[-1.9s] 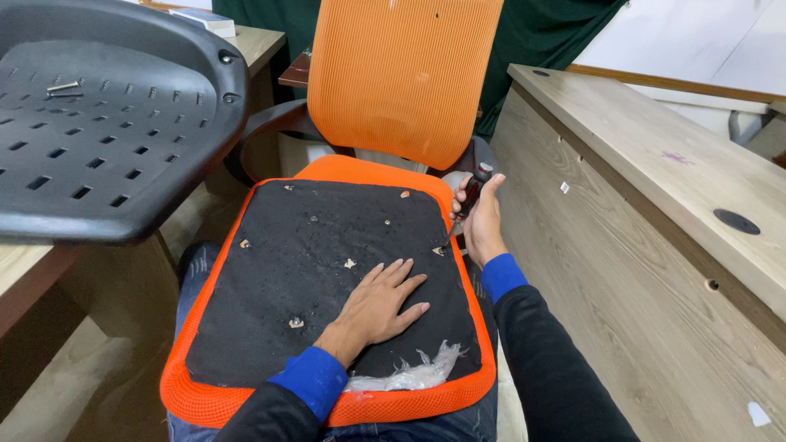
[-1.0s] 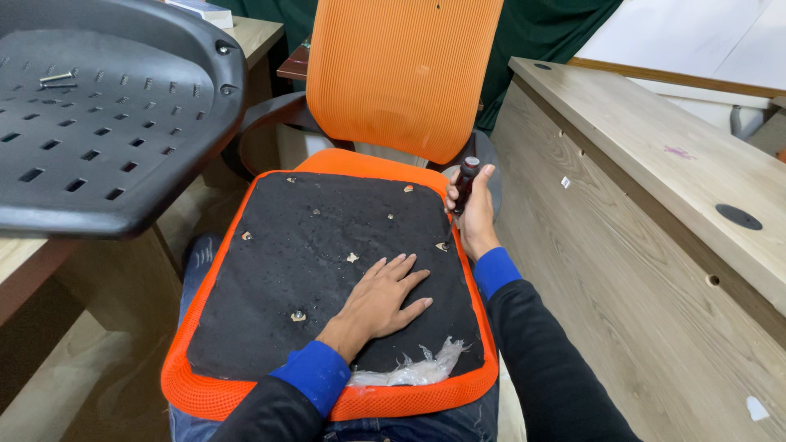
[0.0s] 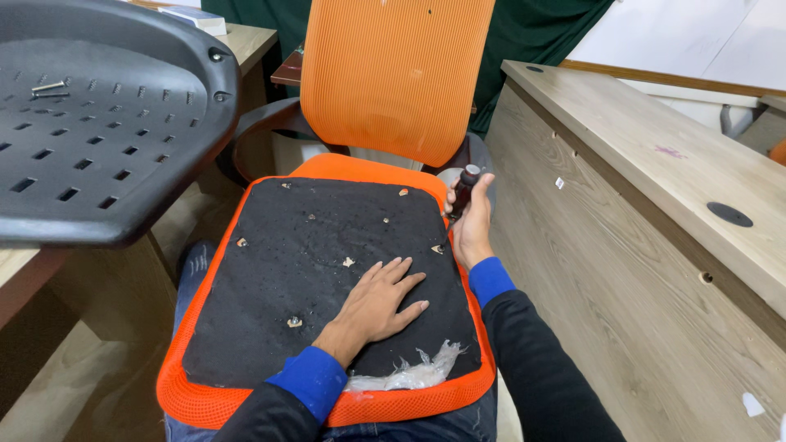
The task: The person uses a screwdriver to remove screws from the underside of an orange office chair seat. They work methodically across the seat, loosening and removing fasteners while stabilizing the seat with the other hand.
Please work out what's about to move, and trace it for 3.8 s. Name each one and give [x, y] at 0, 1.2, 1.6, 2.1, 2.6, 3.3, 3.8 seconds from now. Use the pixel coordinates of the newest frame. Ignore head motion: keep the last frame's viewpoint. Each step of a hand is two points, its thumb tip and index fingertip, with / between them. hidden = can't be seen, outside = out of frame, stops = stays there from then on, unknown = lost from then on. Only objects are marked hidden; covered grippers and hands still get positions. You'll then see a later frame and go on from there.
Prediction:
dark-handled screwdriver: [461, 198] [464, 199] [460, 199] [463, 201] [501, 196] [468, 204] [491, 223]
right hand: [492, 174]/[454, 187] [495, 173]/[456, 189] [491, 175]/[453, 189] [491, 178]/[464, 178] [476, 182]/[501, 186] [458, 218]/[491, 176] [480, 237]/[505, 187]

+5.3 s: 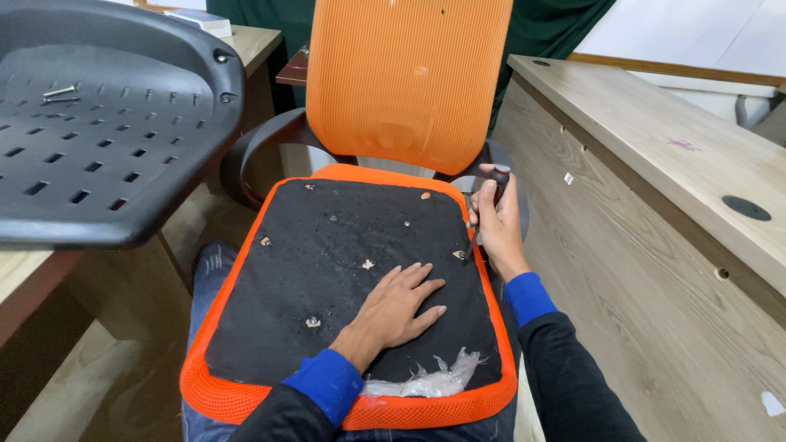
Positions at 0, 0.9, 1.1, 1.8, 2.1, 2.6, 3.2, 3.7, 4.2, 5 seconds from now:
dark-handled screwdriver: [490, 203] [489, 192] [501, 191] [494, 195] [491, 197] [491, 197] [483, 198] [472, 202] [481, 199] [476, 210]
right hand: [488, 179]/[481, 169] [504, 162]/[493, 166] [517, 161]/[502, 157] [513, 167]/[491, 168] [506, 165]/[488, 170] [506, 168]/[489, 170] [496, 168]/[480, 171] [492, 164]/[467, 173] [512, 161]/[475, 185] [487, 154]/[481, 177]

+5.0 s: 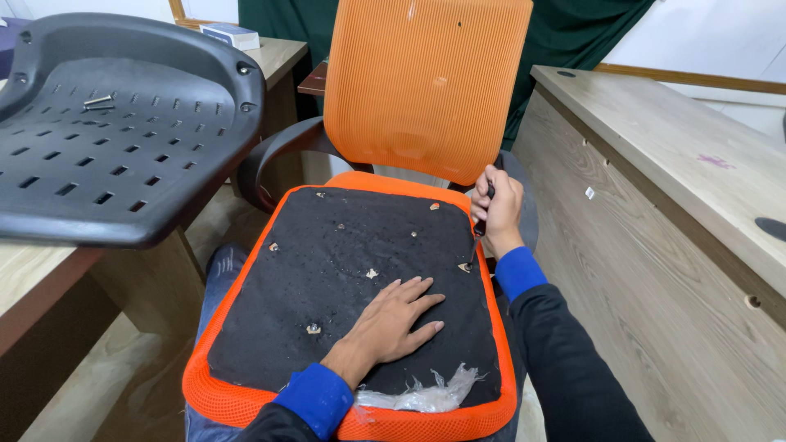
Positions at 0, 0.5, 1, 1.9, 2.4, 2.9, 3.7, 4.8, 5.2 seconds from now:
left hand: [438, 327]/[439, 297] [438, 325]/[439, 295] [439, 325]/[440, 295] [435, 323]/[437, 293] [437, 319]/[421, 275] stops
right hand: [493, 166]/[487, 190] [497, 171]/[488, 183] [485, 171]/[482, 177] [498, 170]/[478, 183] [505, 171]/[484, 180] [503, 166]/[490, 182] [509, 165]/[493, 179] [525, 168]/[499, 184] [521, 169]/[486, 190]

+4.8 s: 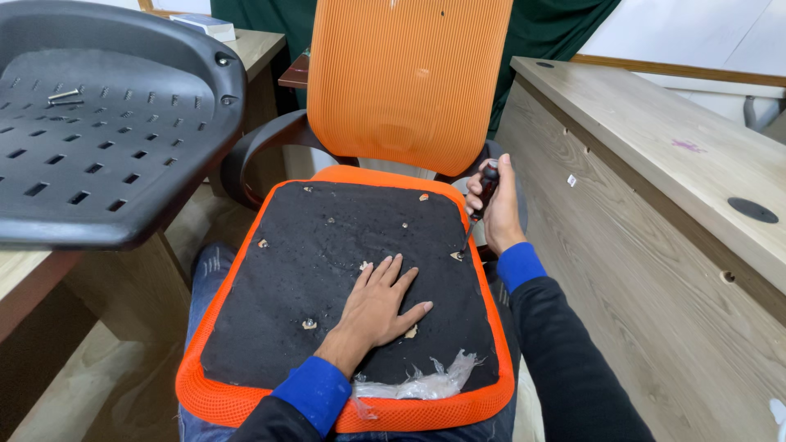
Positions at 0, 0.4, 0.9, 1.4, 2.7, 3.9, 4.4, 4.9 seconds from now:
right hand: [509, 156]/[484, 173] [506, 157]/[473, 179] [494, 157]/[470, 174] [489, 157]/[469, 173] [486, 161]/[475, 187] [491, 158]/[480, 172] [500, 159]/[479, 189] [501, 159]/[480, 171]

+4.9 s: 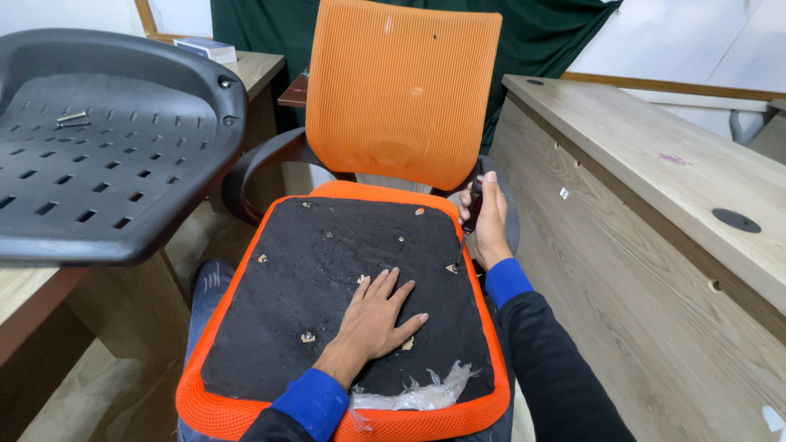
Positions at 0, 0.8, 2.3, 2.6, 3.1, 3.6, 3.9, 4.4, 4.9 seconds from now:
right hand: [493, 174]/[474, 186] [499, 172]/[479, 195] [496, 172]/[471, 191] [494, 174]/[479, 193] [471, 175]/[464, 189] [476, 179]/[463, 191] [480, 173]/[474, 187] stops

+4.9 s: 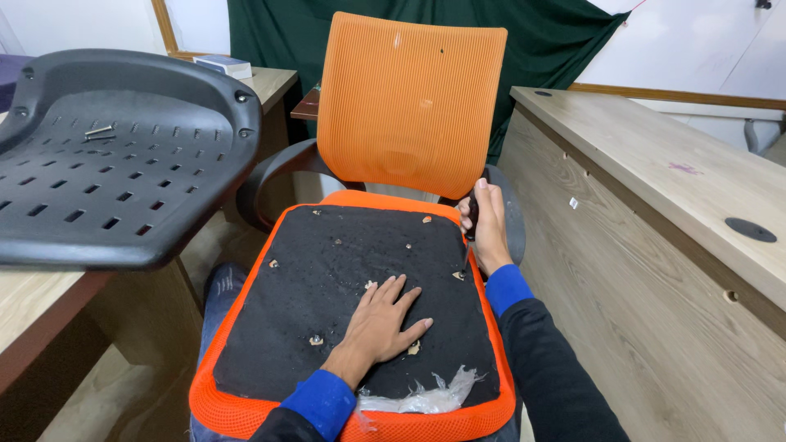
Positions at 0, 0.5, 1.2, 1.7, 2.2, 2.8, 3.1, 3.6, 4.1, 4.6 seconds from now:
right hand: [484, 182]/[473, 197] [490, 185]/[480, 194] [472, 183]/[467, 193] [471, 188]/[459, 202] [486, 184]/[473, 195] [497, 178]/[475, 192] [506, 179]/[491, 193] stops

